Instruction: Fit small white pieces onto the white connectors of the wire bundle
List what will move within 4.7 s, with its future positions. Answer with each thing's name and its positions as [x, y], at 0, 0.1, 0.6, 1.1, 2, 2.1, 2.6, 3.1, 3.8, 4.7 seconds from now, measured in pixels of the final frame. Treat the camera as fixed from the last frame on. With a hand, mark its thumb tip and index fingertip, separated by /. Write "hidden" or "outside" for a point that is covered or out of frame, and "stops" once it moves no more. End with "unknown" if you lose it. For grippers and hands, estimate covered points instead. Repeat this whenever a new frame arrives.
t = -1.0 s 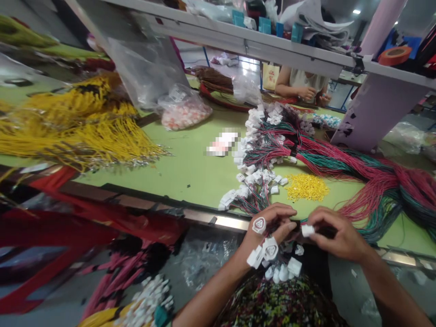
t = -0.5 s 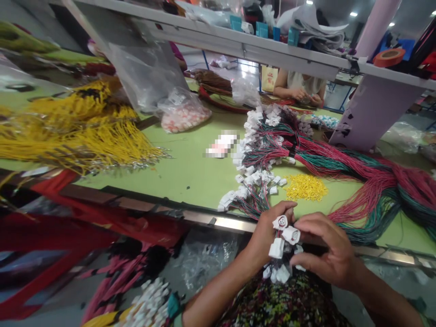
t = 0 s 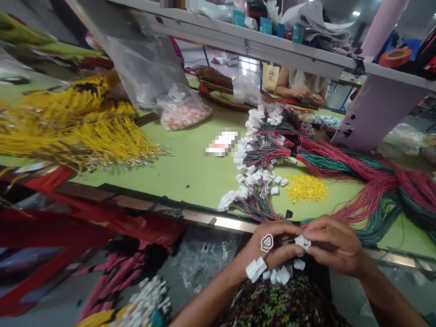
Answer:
red and green wire bundle with white connectors: [278, 255] [278, 255] [276, 250] [276, 249] [276, 245] [276, 246] [277, 247] [278, 247] [275, 243] [281, 252]
left hand: [303, 250]/[306, 238] [302, 247]/[304, 236] [299, 238]/[297, 229] [298, 234]/[296, 227] [295, 226]/[292, 217] [295, 226]/[292, 217] [294, 227]/[294, 219] [296, 228]/[297, 219] [290, 206]/[296, 206] [304, 243]/[303, 232]
right hand: [311, 250]/[304, 241] [308, 234]/[303, 228] [298, 201]/[295, 202] [297, 201]/[295, 203] [308, 223]/[296, 221] [308, 223]/[297, 220] [307, 223]/[298, 223] [300, 222]/[301, 217] [307, 278]/[303, 278] [308, 216]/[304, 217]

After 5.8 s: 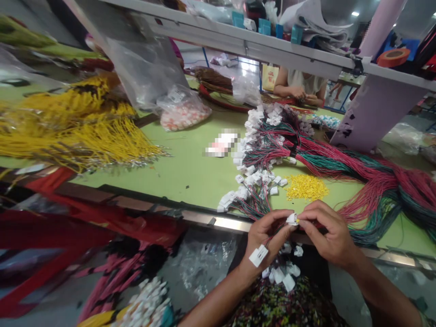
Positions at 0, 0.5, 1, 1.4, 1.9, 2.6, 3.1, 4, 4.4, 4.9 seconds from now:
red and green wire bundle with white connectors: [277, 247] [278, 248] [278, 248] [279, 249] [277, 244] [288, 242] [289, 244] [284, 241] stops
left hand: [294, 226]/[293, 217] [294, 228]/[295, 218] [295, 228]/[296, 219] [296, 227]/[297, 218] [285, 206]/[290, 203] [294, 226]/[296, 215] [301, 230]/[300, 219] [298, 218]/[292, 211] [299, 222]/[294, 214] [295, 223]/[294, 215]
right hand: [303, 222]/[296, 222] [300, 219]/[298, 221] [297, 219]/[299, 215] [297, 220]/[298, 214] [311, 263]/[304, 263] [297, 220]/[301, 218] [309, 215]/[308, 218] [303, 212]/[302, 213] [304, 213]/[299, 213] [300, 218]/[296, 219]

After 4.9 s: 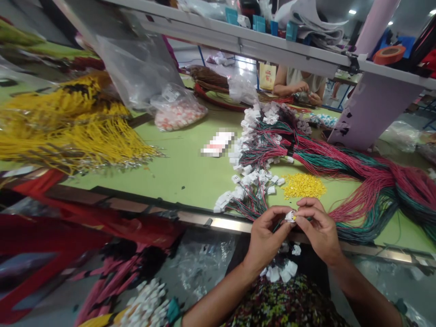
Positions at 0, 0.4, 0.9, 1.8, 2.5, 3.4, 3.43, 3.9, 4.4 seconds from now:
red and green wire bundle with white connectors: [282, 243] [282, 244] [283, 245] [269, 226] [272, 213] [269, 211] [269, 211] [276, 208] [274, 207]
left hand: [293, 222]/[291, 214] [291, 221]/[293, 215] [291, 223]/[295, 218] [247, 224]/[245, 210] [254, 217]/[259, 204] [257, 208]/[267, 191] [259, 209]/[268, 192] [256, 210]/[265, 199] [294, 198]/[289, 196]
right hand: [298, 218]/[294, 219] [297, 216]/[296, 215] [295, 218]/[296, 211] [271, 222]/[273, 210] [273, 202]/[273, 186] [254, 212]/[262, 191] [255, 211]/[262, 190] [272, 203]/[277, 195] [284, 204]/[286, 188]

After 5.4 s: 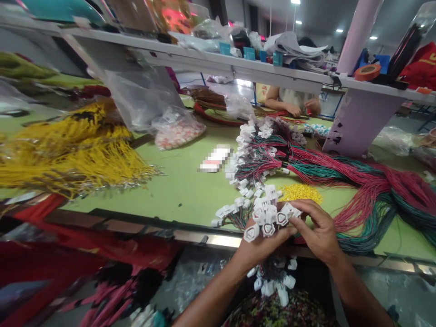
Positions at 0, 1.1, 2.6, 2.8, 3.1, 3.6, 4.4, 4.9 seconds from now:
red and green wire bundle with white connectors: [270, 225] [266, 220] [267, 228] [267, 232] stops
left hand: [293, 226]/[298, 214] [286, 217]/[287, 221] [290, 222]/[290, 222] [290, 220]/[290, 222] [289, 221]/[290, 226] [288, 225]/[290, 221] [286, 226]/[289, 221] [293, 230]/[292, 223]
right hand: [294, 217]/[289, 205] [316, 207]/[314, 207] [303, 219]/[297, 219] [302, 223]/[294, 221] [302, 223]/[293, 220] [294, 221]/[296, 216] [301, 261]/[299, 255] [327, 212]/[322, 210]

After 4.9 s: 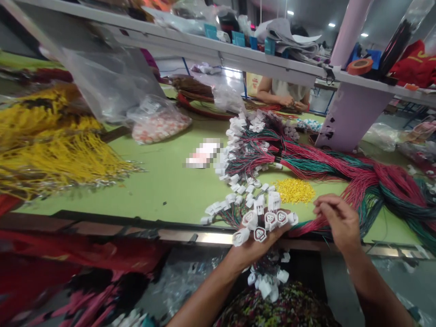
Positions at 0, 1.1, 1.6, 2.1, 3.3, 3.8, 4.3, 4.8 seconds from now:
right hand: [320, 205]/[315, 203] [294, 215]/[294, 217] [291, 213]/[288, 212] [296, 216]/[293, 215] [294, 220]/[293, 219] [295, 221]/[293, 221] [293, 218]/[295, 213] [299, 241]/[295, 238]

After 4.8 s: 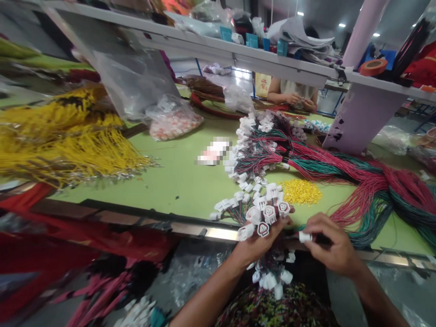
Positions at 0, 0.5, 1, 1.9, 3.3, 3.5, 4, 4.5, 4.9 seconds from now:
red and green wire bundle with white connectors: [266, 225] [275, 227] [266, 222] [266, 225] [271, 230] [263, 227] [274, 231] [261, 220] [258, 221]
left hand: [287, 216]/[291, 212] [296, 219]/[297, 227] [290, 216]/[290, 209] [291, 219]/[294, 212] [297, 230]/[296, 219] [290, 222]/[292, 214] [298, 224]/[300, 228] [291, 215]/[291, 208] [284, 213]/[284, 208]
right hand: [305, 242]/[301, 239] [302, 225]/[302, 215] [318, 203]/[314, 202] [305, 219]/[300, 220] [301, 232]/[300, 225] [303, 268]/[300, 267] [297, 212]/[295, 206] [306, 201]/[303, 201] [305, 206]/[302, 208]

